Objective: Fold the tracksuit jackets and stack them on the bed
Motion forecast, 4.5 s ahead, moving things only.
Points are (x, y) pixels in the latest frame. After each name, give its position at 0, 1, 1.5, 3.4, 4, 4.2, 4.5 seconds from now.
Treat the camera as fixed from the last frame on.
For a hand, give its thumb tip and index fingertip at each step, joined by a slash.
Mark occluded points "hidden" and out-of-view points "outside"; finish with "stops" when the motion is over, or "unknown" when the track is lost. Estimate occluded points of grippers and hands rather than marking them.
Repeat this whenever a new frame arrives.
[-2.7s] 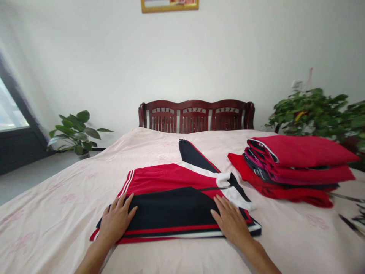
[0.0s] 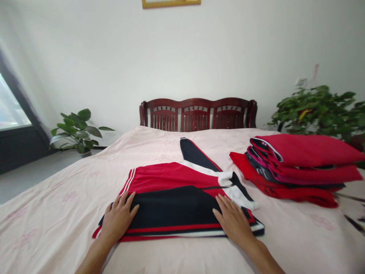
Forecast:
left hand: (135, 205)/(134, 192) (155, 219)/(161, 201) (147, 195)/(151, 195) (180, 189)/(183, 186) (147, 178)/(146, 178) (142, 184)/(140, 185) (143, 183)/(141, 186)
right hand: (214, 209)/(216, 196) (179, 217)/(176, 198) (213, 185)/(210, 183) (212, 165)/(208, 163) (208, 168)/(209, 169) (207, 166)/(208, 164) (186, 171)/(188, 169)

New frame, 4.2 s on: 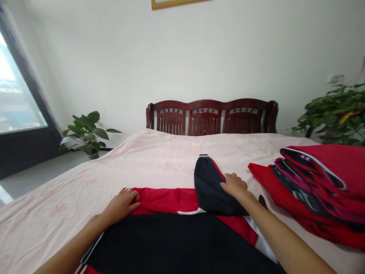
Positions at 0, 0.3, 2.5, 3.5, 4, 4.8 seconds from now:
red, navy and white tracksuit jacket: (184, 227) (182, 227) (185, 234) (181, 234) (183, 238) (183, 240)
left hand: (139, 201)/(137, 201) (141, 200)/(139, 203) (126, 198)/(124, 192) unknown
right hand: (220, 182)/(221, 178) (194, 186)/(197, 183) (205, 216)/(202, 202) (226, 193)/(230, 188) (227, 200)/(229, 189) (267, 247)/(252, 232)

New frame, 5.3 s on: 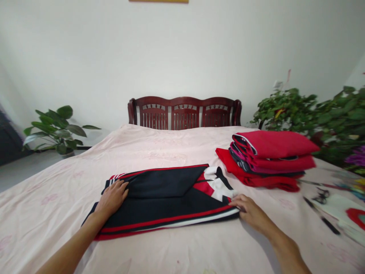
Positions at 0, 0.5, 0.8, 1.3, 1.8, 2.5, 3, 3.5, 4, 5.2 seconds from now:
right hand: (243, 215)/(227, 206) (233, 206)/(227, 203) (235, 205)/(228, 202) (233, 203)/(225, 199) (239, 209)/(236, 208) (239, 202)/(237, 203) (237, 201)/(234, 200) (169, 197)/(170, 183) (167, 197)/(168, 186) unknown

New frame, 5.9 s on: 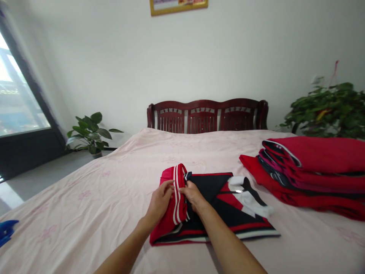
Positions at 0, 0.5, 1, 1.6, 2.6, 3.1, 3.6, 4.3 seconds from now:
red, navy and white tracksuit jacket: (202, 209) (207, 208) (207, 210) (208, 210) (207, 210) (205, 208) (190, 214) (206, 212)
left hand: (173, 188)/(174, 181) (199, 227)/(202, 204) (179, 209)/(178, 196) (178, 205)/(176, 198) (178, 205)/(177, 200) (174, 202)/(177, 197) (179, 188)/(184, 180) (219, 226)/(215, 204)
right hand: (178, 189)/(178, 181) (207, 184)/(208, 175) (192, 188)/(196, 178) (189, 172)/(188, 176) (182, 177)/(185, 168) (183, 192)/(186, 184) unknown

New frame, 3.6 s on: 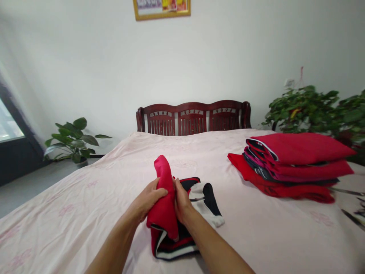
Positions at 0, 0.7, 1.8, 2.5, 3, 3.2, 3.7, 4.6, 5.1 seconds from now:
red, navy and white tracksuit jacket: (180, 217) (198, 212) (191, 217) (297, 108) (299, 139) (303, 141) stops
left hand: (169, 191)/(173, 183) (210, 225)/(206, 203) (165, 212)/(163, 202) (165, 215)/(162, 205) unknown

